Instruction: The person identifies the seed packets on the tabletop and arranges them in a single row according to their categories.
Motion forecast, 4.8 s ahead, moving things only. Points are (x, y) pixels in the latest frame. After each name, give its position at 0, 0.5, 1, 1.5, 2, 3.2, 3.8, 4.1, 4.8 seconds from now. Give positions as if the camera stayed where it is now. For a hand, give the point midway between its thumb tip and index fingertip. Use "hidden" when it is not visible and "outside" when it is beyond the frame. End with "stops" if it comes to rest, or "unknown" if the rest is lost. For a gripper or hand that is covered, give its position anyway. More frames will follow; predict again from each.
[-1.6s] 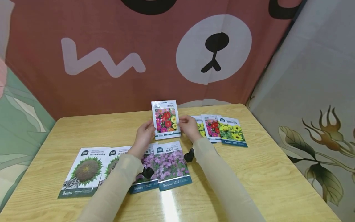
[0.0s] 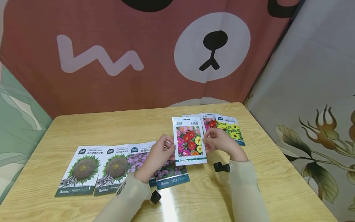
red and multicolored flower seed packet: (189, 140) (193, 151) (193, 156) (194, 159) (192, 160) stops
left hand: (177, 145) (181, 155) (181, 160) (180, 163) (177, 164) (177, 160) (183, 146) (187, 137) (198, 130)
right hand: (205, 140) (207, 148) (206, 153) (206, 157) (204, 158) (203, 159) (207, 147) (213, 138) (212, 132)

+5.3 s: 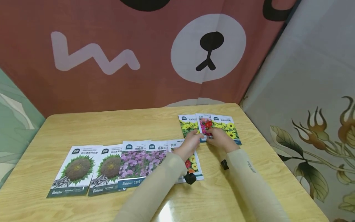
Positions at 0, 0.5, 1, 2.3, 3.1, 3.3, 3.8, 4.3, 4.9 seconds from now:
red and multicolored flower seed packet: (206, 126) (205, 126) (203, 124) (212, 140) (209, 154) (208, 155) (207, 157) stops
left hand: (202, 133) (207, 134) (207, 133) (200, 147) (201, 162) (201, 167) (200, 171) stops
right hand: (207, 136) (207, 138) (207, 134) (224, 129) (220, 138) (218, 140) (216, 142) stops

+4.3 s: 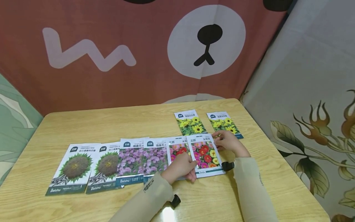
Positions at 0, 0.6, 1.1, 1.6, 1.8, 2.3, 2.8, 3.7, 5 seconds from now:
yellow flower seed packet: (191, 124) (191, 124) (191, 124) (191, 124) (191, 124) (191, 124) (187, 124) (187, 112) (214, 130)
left hand: (198, 169) (199, 170) (198, 168) (191, 145) (185, 134) (178, 127) (182, 128) (176, 119) (204, 137)
right hand: (215, 139) (215, 140) (214, 141) (216, 136) (215, 131) (209, 123) (201, 121) (202, 113) (229, 127)

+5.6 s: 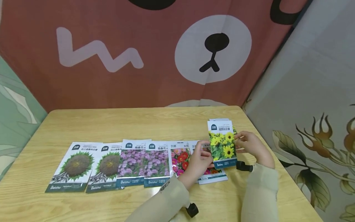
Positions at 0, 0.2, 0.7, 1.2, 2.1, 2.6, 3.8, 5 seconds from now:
yellow flower seed packet: (222, 144) (224, 147) (225, 155) (226, 158) (229, 159) stops
left hand: (214, 151) (214, 153) (216, 160) (217, 162) (220, 168) (222, 170) (223, 165) (213, 132)
right hand: (236, 140) (237, 143) (239, 151) (239, 154) (243, 154) (243, 154) (244, 152) (245, 137)

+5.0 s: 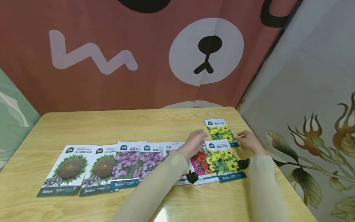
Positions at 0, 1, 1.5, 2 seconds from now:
yellow flower seed packet: (221, 132) (216, 132) (216, 128) (216, 119)

